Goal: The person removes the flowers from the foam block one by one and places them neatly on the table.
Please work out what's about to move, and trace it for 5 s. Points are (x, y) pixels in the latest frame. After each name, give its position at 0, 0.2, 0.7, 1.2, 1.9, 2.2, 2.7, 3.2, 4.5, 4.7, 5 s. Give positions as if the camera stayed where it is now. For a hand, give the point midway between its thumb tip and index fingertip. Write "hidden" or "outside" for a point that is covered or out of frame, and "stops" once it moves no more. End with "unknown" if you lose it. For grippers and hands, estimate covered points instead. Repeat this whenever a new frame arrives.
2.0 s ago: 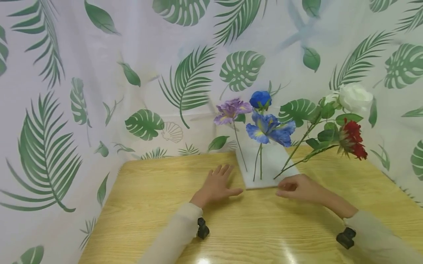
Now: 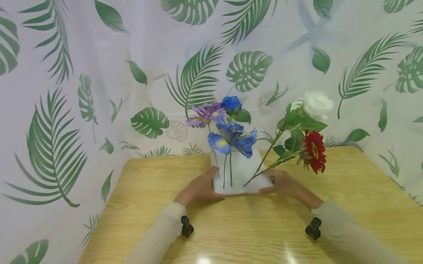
white foam block: (242, 175) (232, 174) (213, 175) (199, 174) (196, 173) (196, 173) (196, 173) (195, 173) hidden hidden hidden
red flower with stem: (297, 155) (286, 156) (257, 156) (236, 156) (233, 156) (234, 156) (232, 156) (223, 151) (216, 151) stops
small white rose with stem: (281, 133) (270, 132) (244, 135) (228, 135) (221, 133) (221, 133) (221, 120) stops
large white rose with stem: (303, 122) (290, 122) (262, 122) (244, 123) stops
left hand: (227, 177) (219, 178) (201, 179) (188, 178) (187, 176) unknown
right hand: (261, 178) (253, 178) (236, 177) (222, 177) (219, 178) (220, 177) (220, 171) (211, 168) (207, 171) stops

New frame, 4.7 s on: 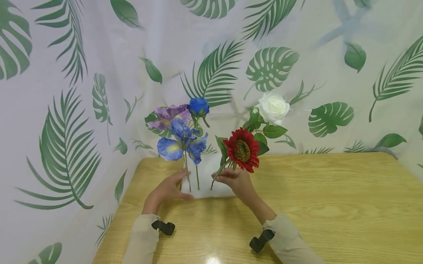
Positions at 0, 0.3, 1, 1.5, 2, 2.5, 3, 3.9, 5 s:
red flower with stem: (233, 157) (233, 156) (237, 153) (233, 148) (234, 145) (253, 136) (299, 117) (310, 125) (271, 159)
right hand: (221, 175) (221, 174) (223, 171) (224, 171) (226, 170) (237, 164) (267, 154) (293, 156) (274, 179)

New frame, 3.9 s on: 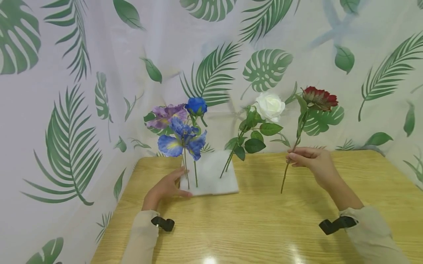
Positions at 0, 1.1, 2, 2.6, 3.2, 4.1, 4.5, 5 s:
red flower with stem: (303, 123) (267, 157) (257, 170) (254, 172) (253, 174) (252, 175) (252, 175) (253, 182)
right hand: (288, 153) (270, 176) (264, 186) (261, 188) (259, 189) (259, 189) (259, 189) (255, 180)

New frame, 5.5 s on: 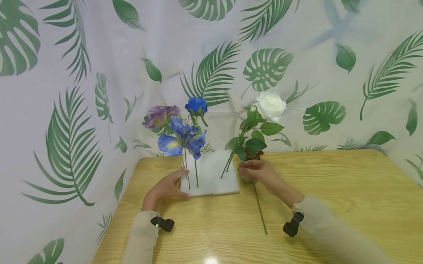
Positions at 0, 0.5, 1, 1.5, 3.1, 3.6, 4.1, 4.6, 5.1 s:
small white rose with stem: (241, 133) (241, 133) (231, 133) (223, 135) (215, 132) (241, 129) (285, 123) (306, 121) (299, 126)
right hand: (244, 164) (235, 161) (229, 161) (226, 162) (229, 162) (248, 159) (271, 155) (285, 153) (285, 158)

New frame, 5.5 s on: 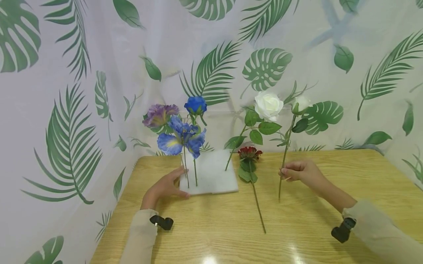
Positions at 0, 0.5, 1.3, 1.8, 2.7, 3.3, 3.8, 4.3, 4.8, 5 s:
small white rose with stem: (290, 136) (285, 145) (276, 159) (273, 166) (272, 170) (270, 170) (270, 172) stops
right hand: (281, 167) (282, 176) (281, 184) (282, 189) (283, 192) (283, 193) (282, 193) (282, 193) (282, 192) (279, 188)

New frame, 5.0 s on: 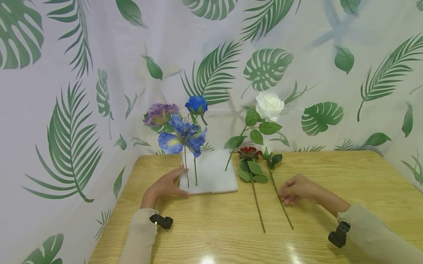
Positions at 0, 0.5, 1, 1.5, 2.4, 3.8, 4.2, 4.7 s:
large white rose with stem: (254, 122) (254, 122) (254, 122) (254, 122) (251, 122) (249, 126) (249, 129) (259, 129)
right hand: (279, 189) (266, 168) (252, 155) (241, 148) (234, 149) (233, 149) (233, 152) (236, 153)

